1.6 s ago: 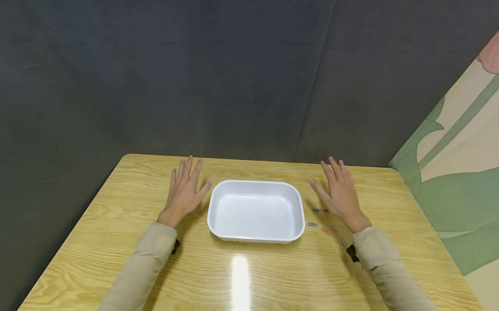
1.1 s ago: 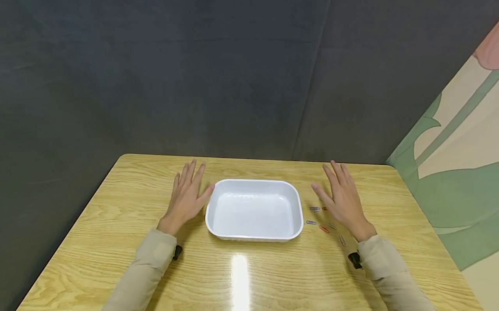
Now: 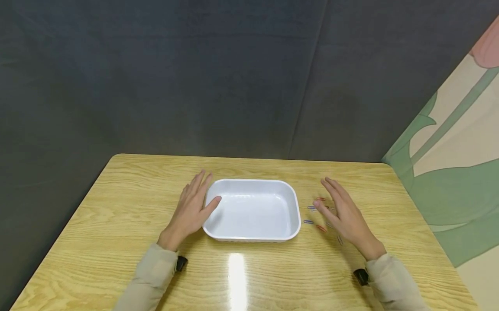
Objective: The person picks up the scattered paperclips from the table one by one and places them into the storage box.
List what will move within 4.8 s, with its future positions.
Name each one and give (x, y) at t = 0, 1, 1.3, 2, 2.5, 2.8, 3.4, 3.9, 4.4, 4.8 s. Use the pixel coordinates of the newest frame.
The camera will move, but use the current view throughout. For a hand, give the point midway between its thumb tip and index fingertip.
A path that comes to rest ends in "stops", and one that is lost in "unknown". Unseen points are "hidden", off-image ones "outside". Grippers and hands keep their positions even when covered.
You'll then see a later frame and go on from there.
left hand: (221, 185) (228, 196) stops
right hand: (324, 191) (322, 201) (319, 205) (313, 220) (313, 223) (313, 224) (314, 226) (314, 226) (315, 223) (317, 218)

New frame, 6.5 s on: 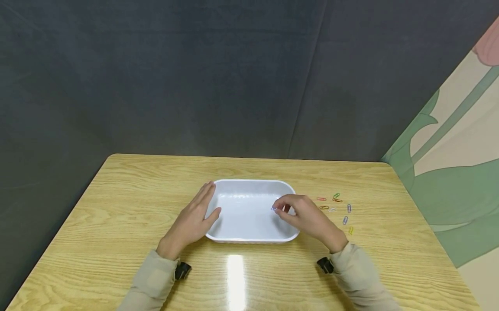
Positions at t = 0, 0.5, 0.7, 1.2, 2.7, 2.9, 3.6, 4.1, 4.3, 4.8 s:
blue paperclip: (274, 208) (265, 211) (262, 213) (261, 215) (264, 220) stops
right hand: (280, 212) (270, 214) (268, 215) (266, 216) (267, 213) (270, 210) (283, 212) (295, 212) (301, 213) (311, 218)

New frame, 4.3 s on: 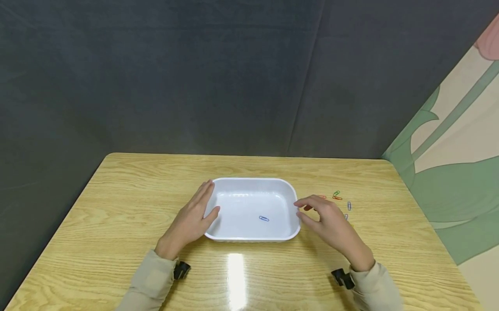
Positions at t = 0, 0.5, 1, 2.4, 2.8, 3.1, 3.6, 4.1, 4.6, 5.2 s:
right hand: (301, 211) (311, 216) (319, 221) (325, 233) (326, 235) (326, 234) (326, 230) (326, 229) (328, 228) (325, 223)

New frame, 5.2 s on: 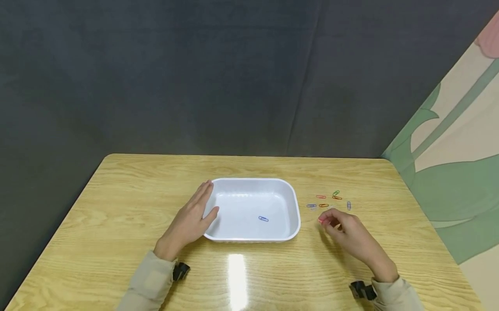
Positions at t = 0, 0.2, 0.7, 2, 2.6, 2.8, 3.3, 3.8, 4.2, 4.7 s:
pink paperclip: (321, 222) (321, 222) (320, 220) (288, 207) (271, 206) (266, 206) (255, 210) (254, 215) (254, 219) (254, 223)
right hand: (325, 223) (325, 222) (325, 220) (293, 209) (276, 209) (272, 209) (261, 213) (260, 218) stops

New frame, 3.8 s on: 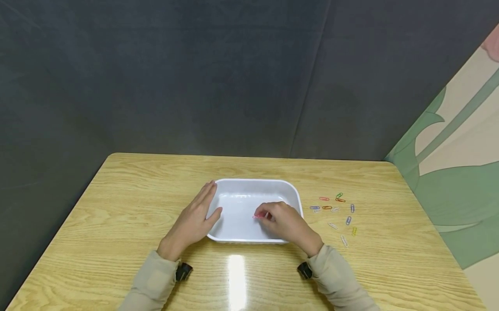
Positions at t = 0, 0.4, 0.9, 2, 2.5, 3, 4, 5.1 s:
right hand: (263, 219) (263, 221) (265, 220) (276, 213) (285, 213) (296, 215) (316, 221) (340, 230)

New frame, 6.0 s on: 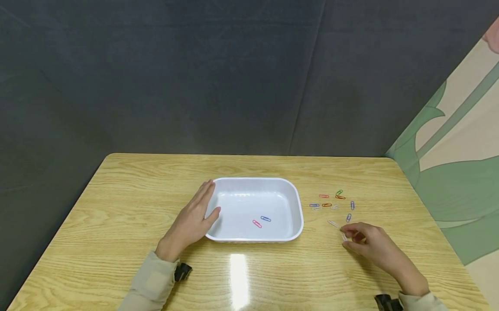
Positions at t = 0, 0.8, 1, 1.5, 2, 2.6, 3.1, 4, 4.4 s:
white paperclip: (344, 238) (342, 237) (341, 237) (339, 237) (336, 231) (326, 219) (312, 210) (284, 206) (275, 208)
right hand: (347, 238) (347, 241) (346, 241) (345, 241) (341, 232) (330, 220) (317, 212) (290, 209) (281, 209)

